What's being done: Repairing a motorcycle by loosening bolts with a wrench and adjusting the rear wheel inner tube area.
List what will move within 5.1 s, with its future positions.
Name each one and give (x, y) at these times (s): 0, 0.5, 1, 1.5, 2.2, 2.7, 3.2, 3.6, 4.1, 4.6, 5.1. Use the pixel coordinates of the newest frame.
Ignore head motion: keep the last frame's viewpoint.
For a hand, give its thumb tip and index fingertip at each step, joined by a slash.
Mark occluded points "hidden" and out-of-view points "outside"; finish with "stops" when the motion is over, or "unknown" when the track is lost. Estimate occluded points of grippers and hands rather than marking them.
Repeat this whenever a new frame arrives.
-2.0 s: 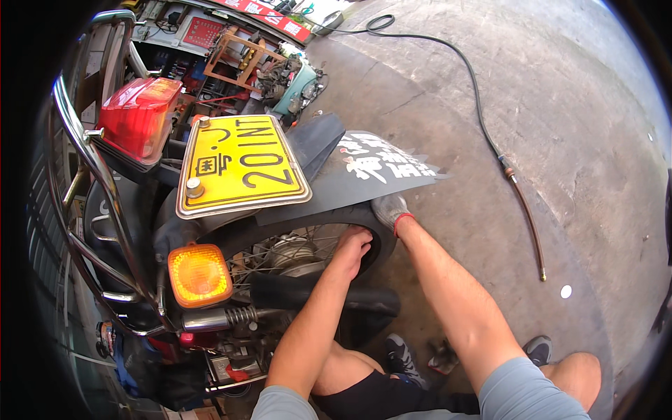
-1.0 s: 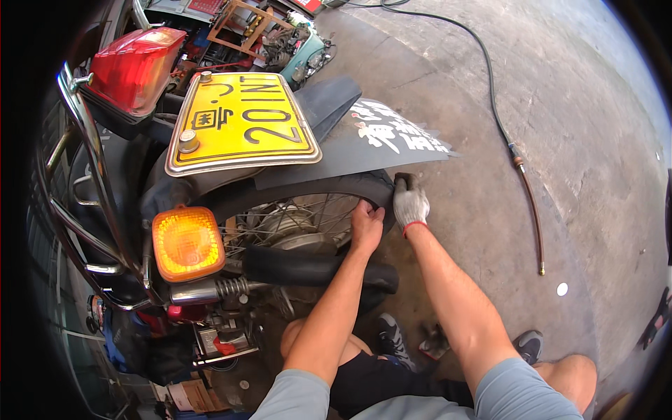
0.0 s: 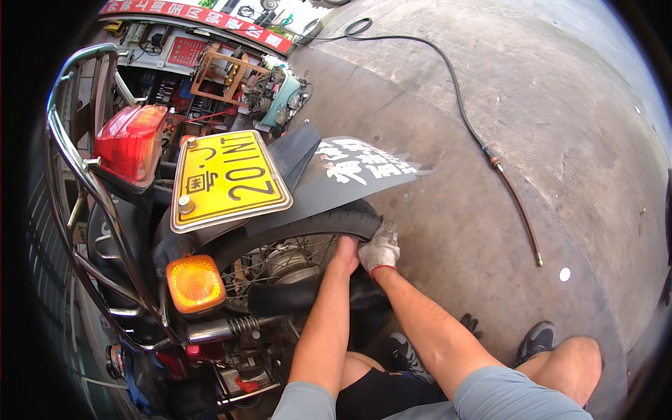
spoked motorcycle rear wheel with black tire: (303, 252) (302, 250) (295, 254) (294, 251) (286, 254) (293, 253) (302, 248) (295, 253) (297, 251) (298, 251) (304, 246)
left hand: (352, 227)/(363, 222) (346, 215)/(362, 211) (335, 210)/(356, 202) (324, 216)/(350, 208) (303, 223)/(321, 205) (328, 222)/(343, 212) (353, 228)/(366, 222) (347, 226)/(363, 221) (339, 222)/(352, 216) (330, 222)/(346, 215) (318, 217)/(332, 202)
right hand: (365, 240)/(384, 217) (368, 241)/(386, 219) (369, 243)/(386, 220) (370, 241)/(387, 219) (368, 241)/(390, 219) (391, 237)/(394, 228) (360, 205)/(365, 206) (367, 202)/(368, 199) (368, 195)/(373, 199) (369, 196)/(374, 199) (378, 197)/(383, 196)

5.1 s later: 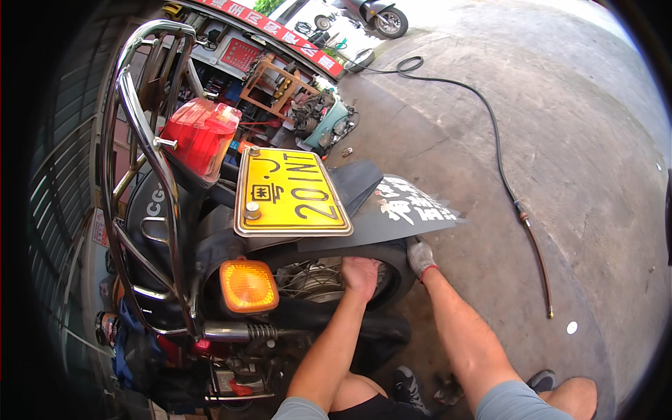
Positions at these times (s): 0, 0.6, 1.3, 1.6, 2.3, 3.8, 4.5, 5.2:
left hand: (345, 249)/(361, 237) (376, 269)/(380, 278) (373, 255)/(386, 251) (368, 255)/(381, 252) (357, 256)/(371, 251) (387, 270)/(389, 273) (360, 258)/(373, 252) (336, 254)/(349, 241)
right hand: (401, 238)/(405, 238) (388, 236)/(387, 232) (395, 244)/(394, 238) (396, 244)/(394, 239) (394, 242)/(394, 238) (396, 237)/(402, 237) (392, 238)/(396, 237) (401, 246)/(396, 236)

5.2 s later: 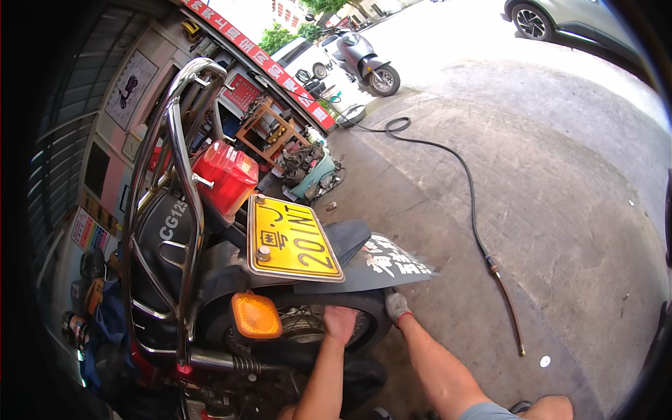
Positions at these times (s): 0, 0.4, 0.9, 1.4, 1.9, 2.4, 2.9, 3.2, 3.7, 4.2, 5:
left hand: (331, 296)/(345, 285) (368, 313)/(376, 321) (362, 314)/(369, 314) (368, 310)/(377, 314) (363, 301)/(375, 301) (352, 300)/(365, 295) (334, 297)/(348, 286) (356, 298)/(370, 292) (364, 319)/(365, 326) (368, 311)/(375, 316) (357, 298)/(371, 293)

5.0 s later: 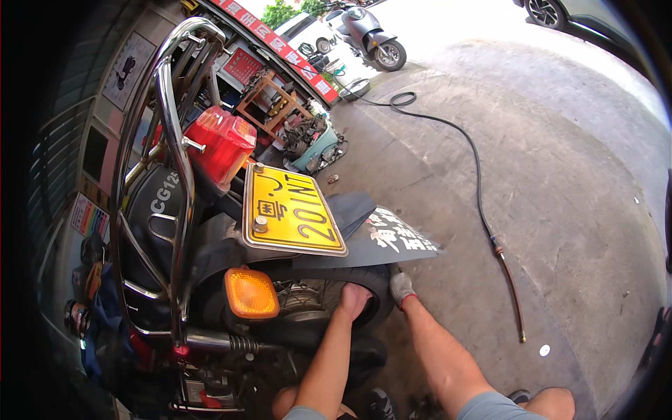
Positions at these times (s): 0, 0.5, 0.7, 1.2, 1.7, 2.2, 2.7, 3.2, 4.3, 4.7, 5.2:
left hand: (356, 275)/(370, 270) (334, 274)/(349, 266) (362, 273)/(376, 266) (366, 298)/(366, 303) (366, 288)/(372, 292) (367, 281)/(377, 281) (348, 277)/(364, 271) (345, 272)/(360, 265) (362, 289)/(369, 291) (365, 285)/(374, 283) (353, 278)/(367, 274)

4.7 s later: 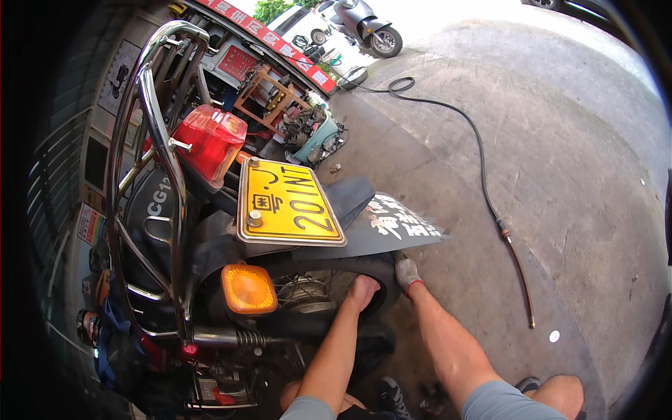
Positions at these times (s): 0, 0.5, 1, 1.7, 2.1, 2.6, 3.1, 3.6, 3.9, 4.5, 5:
spoked motorcycle rear wheel with black tire: (314, 287) (312, 287) (303, 290) (329, 279) (321, 287) (313, 286) (314, 285) (308, 288) (309, 286) (313, 286) (315, 285)
left hand: (370, 273)/(379, 271) (356, 267)/(370, 263) (324, 266)/(338, 253) (375, 284)/(377, 291) (383, 276)/(393, 279) (368, 268)/(380, 265) (358, 265)/(372, 261) (335, 264)/(349, 253) (353, 263)/(367, 256) (378, 282)/(378, 288) (375, 283)/(379, 287)

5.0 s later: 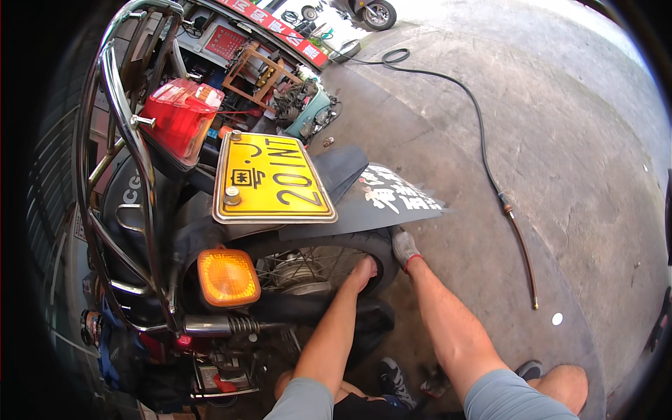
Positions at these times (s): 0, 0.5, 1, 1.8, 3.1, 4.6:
left hand: (372, 259)/(376, 264) (366, 253)/(374, 255) (363, 245)/(376, 242) (347, 239)/(361, 233) (377, 258)/(379, 262) (349, 233)/(364, 224)
right hand: (389, 237)/(388, 224) (383, 236)/(382, 224) (387, 238)/(385, 224) (391, 232)/(390, 226) (396, 231)/(395, 224) (400, 227)/(400, 222)

